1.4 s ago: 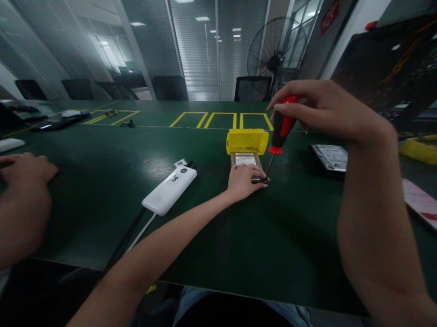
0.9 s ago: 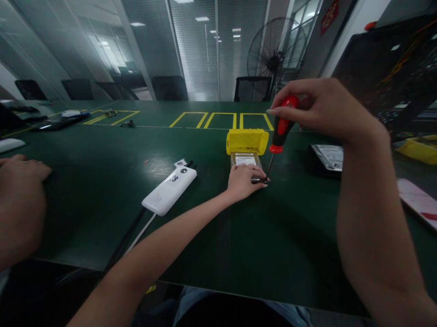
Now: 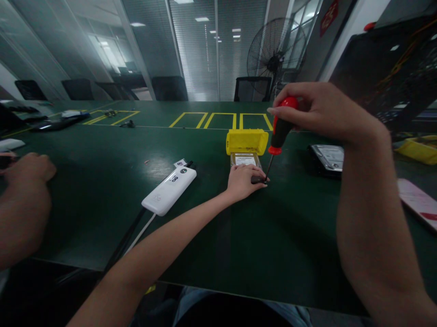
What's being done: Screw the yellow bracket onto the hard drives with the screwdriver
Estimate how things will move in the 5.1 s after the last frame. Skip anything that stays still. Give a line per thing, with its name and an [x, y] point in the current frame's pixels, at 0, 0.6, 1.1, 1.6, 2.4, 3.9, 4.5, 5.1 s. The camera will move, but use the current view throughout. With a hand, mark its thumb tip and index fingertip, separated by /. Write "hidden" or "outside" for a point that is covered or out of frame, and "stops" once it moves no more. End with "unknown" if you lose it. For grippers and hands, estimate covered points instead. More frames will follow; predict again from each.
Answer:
right hand: [239, 116]/[240, 116] [244, 106]/[229, 95] [249, 99]/[233, 114] [242, 105]/[245, 122] [241, 107]/[236, 116] [245, 109]/[239, 119] [242, 108]/[236, 115] [250, 105]/[234, 115]

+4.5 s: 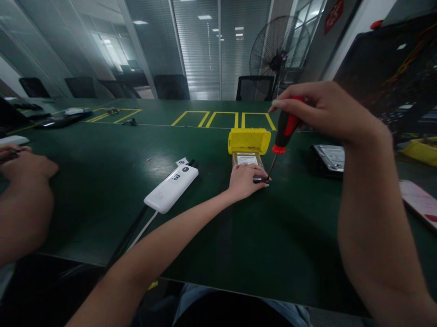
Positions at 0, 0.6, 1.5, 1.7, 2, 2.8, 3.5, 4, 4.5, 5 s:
right hand: [244, 107]/[238, 114] [252, 105]/[236, 114] [255, 102]/[240, 119] [253, 104]/[236, 112] [246, 105]/[235, 116] [243, 102]/[241, 117] [249, 109]/[239, 116] [239, 117]/[239, 117] [245, 113]/[236, 111] [241, 117]/[239, 117]

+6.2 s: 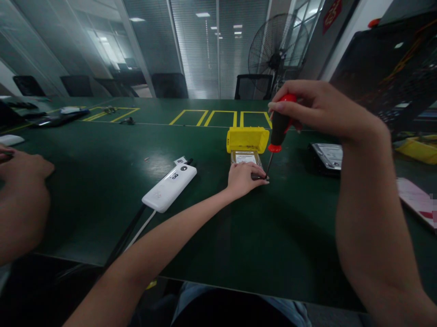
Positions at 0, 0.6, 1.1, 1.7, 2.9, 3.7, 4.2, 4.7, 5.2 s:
right hand: [240, 112]/[241, 115] [246, 102]/[231, 111] [238, 111]/[243, 117] [253, 97]/[241, 114] [244, 106]/[238, 112] [242, 104]/[245, 122] [244, 103]/[236, 113] [250, 97]/[237, 117] [244, 105]/[232, 104]

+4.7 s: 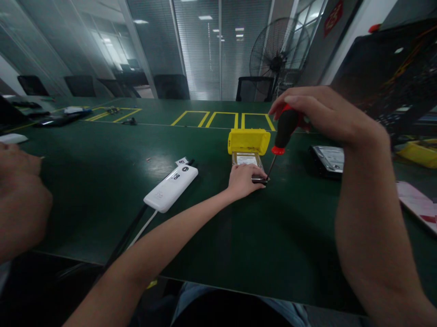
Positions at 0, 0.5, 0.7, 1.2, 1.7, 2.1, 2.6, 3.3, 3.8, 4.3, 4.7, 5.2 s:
right hand: [253, 101]/[240, 119] [247, 108]/[235, 107] [245, 107]/[242, 121] [248, 106]/[236, 102] [249, 102]/[250, 124] [251, 104]/[236, 117] [244, 112]/[238, 113] [253, 101]/[241, 118] [245, 106]/[239, 109] [253, 99]/[242, 119] [246, 107]/[236, 105] [240, 111]/[245, 123]

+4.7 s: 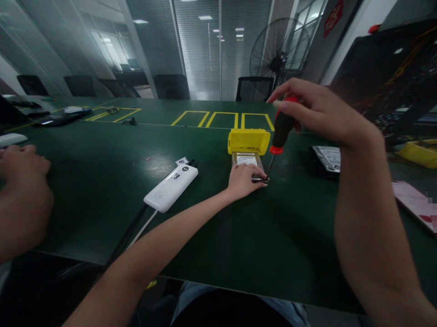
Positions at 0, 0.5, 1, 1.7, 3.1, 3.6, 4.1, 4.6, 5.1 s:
right hand: [245, 108]/[236, 105] [240, 112]/[245, 124] [246, 104]/[244, 120] [245, 108]/[242, 117] [252, 98]/[242, 121] [244, 105]/[243, 115] [250, 99]/[239, 116] [243, 110]/[234, 114] [243, 111]/[237, 110]

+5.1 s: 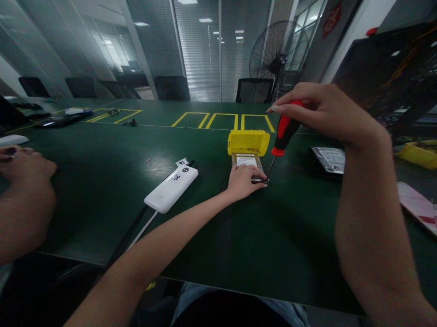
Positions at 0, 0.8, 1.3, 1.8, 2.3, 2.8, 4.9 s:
right hand: [245, 113]/[238, 112] [249, 107]/[236, 104] [244, 108]/[250, 124] [248, 109]/[235, 112] [256, 94]/[237, 113] [246, 109]/[238, 117] [249, 104]/[264, 126]

